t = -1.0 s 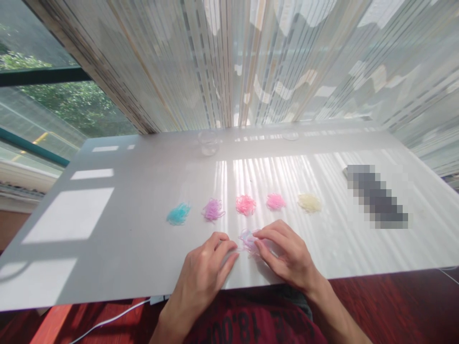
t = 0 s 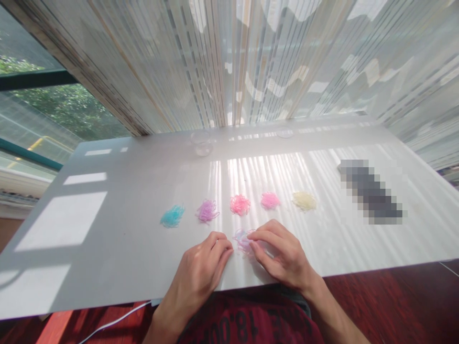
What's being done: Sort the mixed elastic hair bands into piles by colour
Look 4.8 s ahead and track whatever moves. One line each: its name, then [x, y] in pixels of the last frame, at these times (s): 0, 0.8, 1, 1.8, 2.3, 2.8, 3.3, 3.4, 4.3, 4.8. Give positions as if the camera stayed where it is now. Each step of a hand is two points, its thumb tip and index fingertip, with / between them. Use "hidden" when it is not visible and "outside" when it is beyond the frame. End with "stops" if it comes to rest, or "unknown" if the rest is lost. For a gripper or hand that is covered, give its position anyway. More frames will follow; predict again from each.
pink elastic hair band: hidden [244, 245] [244, 244] [277, 201] [273, 201] [276, 200] hidden hidden hidden hidden
left hand: [228, 248]/[231, 251] [236, 247]/[239, 247] [235, 246]/[238, 245] [232, 245]/[235, 243] [232, 243]/[236, 241] [233, 242]/[236, 240] [234, 246]/[239, 234] [235, 247]/[240, 236] [238, 250]/[242, 248] [248, 251]/[252, 252]
right hand: [254, 243]/[247, 241] [252, 246]/[248, 244] [252, 246]/[247, 245] [281, 205]/[280, 207] [280, 204]/[277, 205] [281, 204]/[278, 204] [269, 237]/[262, 231] [263, 248]/[255, 243] [263, 249]/[257, 246] [266, 252]/[262, 252]

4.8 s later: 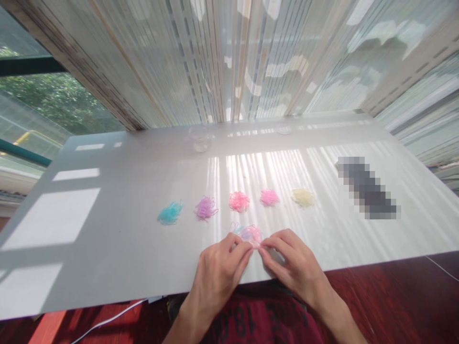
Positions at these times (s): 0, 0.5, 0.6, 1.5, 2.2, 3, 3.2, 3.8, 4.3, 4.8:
pale pink elastic hair band: hidden [252, 245] [250, 246] [246, 222] [262, 201] [203, 210] [203, 211] [234, 215] [260, 213] [273, 196]
left hand: [247, 248]/[250, 249] [239, 248]/[244, 245] [239, 249]/[245, 248] [234, 224]/[238, 222] [253, 201]/[257, 202] [197, 213]/[198, 211] [194, 215]/[198, 213] [224, 219]/[229, 216] [247, 218]/[252, 214] [231, 224]/[235, 222]
right hand: [264, 249]/[261, 249] [263, 249]/[257, 243] [262, 249]/[255, 244] [261, 227]/[255, 223] [278, 209]/[276, 206] [274, 212]/[272, 211] [270, 213]/[268, 212] [264, 221]/[262, 212] [272, 216]/[269, 213] [281, 198]/[277, 199]

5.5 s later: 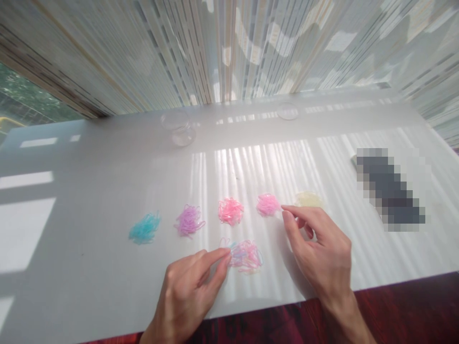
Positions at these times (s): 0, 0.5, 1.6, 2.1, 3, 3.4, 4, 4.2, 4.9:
yellow elastic hair band: hidden hidden hidden [246, 258] [249, 260] [272, 246] [317, 206] [319, 205] hidden
left hand: [224, 260]/[228, 256] [235, 270]/[239, 262] [239, 261]/[245, 256] [238, 264]/[243, 261] [238, 263]/[242, 263] [238, 263]/[244, 264] [238, 264]/[243, 263] [232, 262]/[236, 263] [238, 275]/[240, 266]
right hand: [288, 214]/[282, 213] [254, 263]/[251, 258] [257, 259]/[253, 263] [254, 261]/[249, 260] [260, 262]/[253, 262] [282, 246]/[279, 248] [323, 208]/[323, 206] [328, 207]/[326, 205] [262, 271]/[258, 266]

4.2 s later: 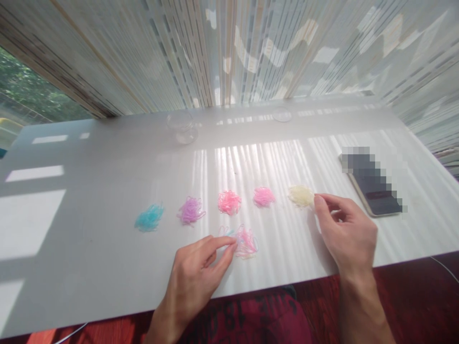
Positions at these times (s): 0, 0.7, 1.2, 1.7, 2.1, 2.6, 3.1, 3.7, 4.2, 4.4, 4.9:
coral pink elastic hair band: hidden hidden hidden hidden hidden hidden hidden [235, 237] [227, 202] stops
left hand: [231, 245]/[235, 246] [236, 257]/[238, 250] [237, 257]/[240, 258] [233, 260]/[237, 260] [232, 263]/[235, 267] [233, 263]/[236, 268] [237, 258]/[237, 254] [228, 240]/[228, 238] [220, 205]/[222, 207] stops
right hand: [317, 198]/[315, 197] [257, 255]/[254, 250] [258, 250]/[255, 252] [258, 261]/[252, 258] [255, 263]/[248, 257] [256, 264]/[248, 258] [258, 255]/[250, 252] [258, 248]/[253, 241] [262, 241]/[257, 239] stops

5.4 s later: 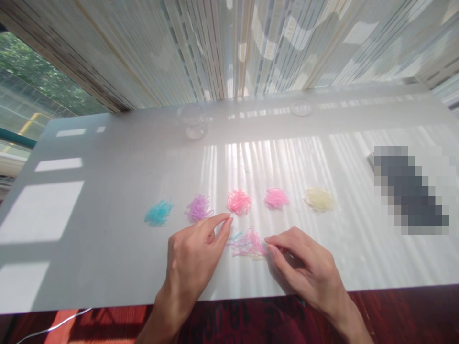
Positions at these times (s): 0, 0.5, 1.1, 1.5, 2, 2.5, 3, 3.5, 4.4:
purple elastic hair band: hidden hidden [239, 265] [236, 267] [234, 278] [228, 276] [226, 288] [191, 232] [189, 218]
left hand: [227, 221]/[229, 220] [231, 265]/[231, 257] [228, 268]/[233, 263] [227, 270]/[232, 264] [224, 282]/[231, 277] [215, 281]/[221, 279] [217, 289]/[221, 284] [183, 245]/[187, 239] [181, 233]/[186, 221]
right hand: [273, 247]/[266, 247] [267, 259]/[266, 260] [250, 275]/[250, 278] [246, 275]/[242, 278] [245, 281]/[242, 287] [238, 291]/[235, 280] [237, 292]/[232, 295] [254, 269]/[247, 269] [263, 255]/[257, 256]

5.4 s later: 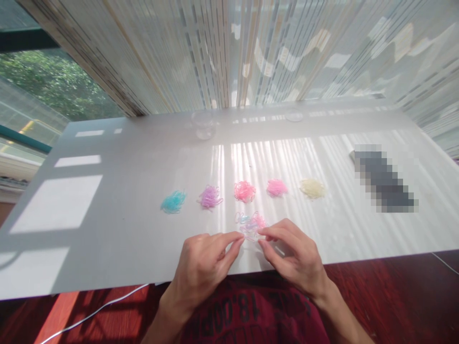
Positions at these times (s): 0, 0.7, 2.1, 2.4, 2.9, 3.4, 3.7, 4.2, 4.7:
left hand: [239, 240]/[241, 239] [238, 243]/[239, 238] [230, 231]/[232, 224] [233, 223]/[235, 215] [237, 223]/[239, 218] [251, 220]/[254, 222] [251, 224]/[254, 221] [250, 227]/[252, 225] [249, 228]/[251, 224]
right hand: [264, 238]/[258, 234] [258, 241]/[254, 243] [272, 227]/[266, 226] [272, 225]/[265, 224] [273, 223]/[266, 222] [266, 222]/[263, 222] [268, 225]/[264, 223] stops

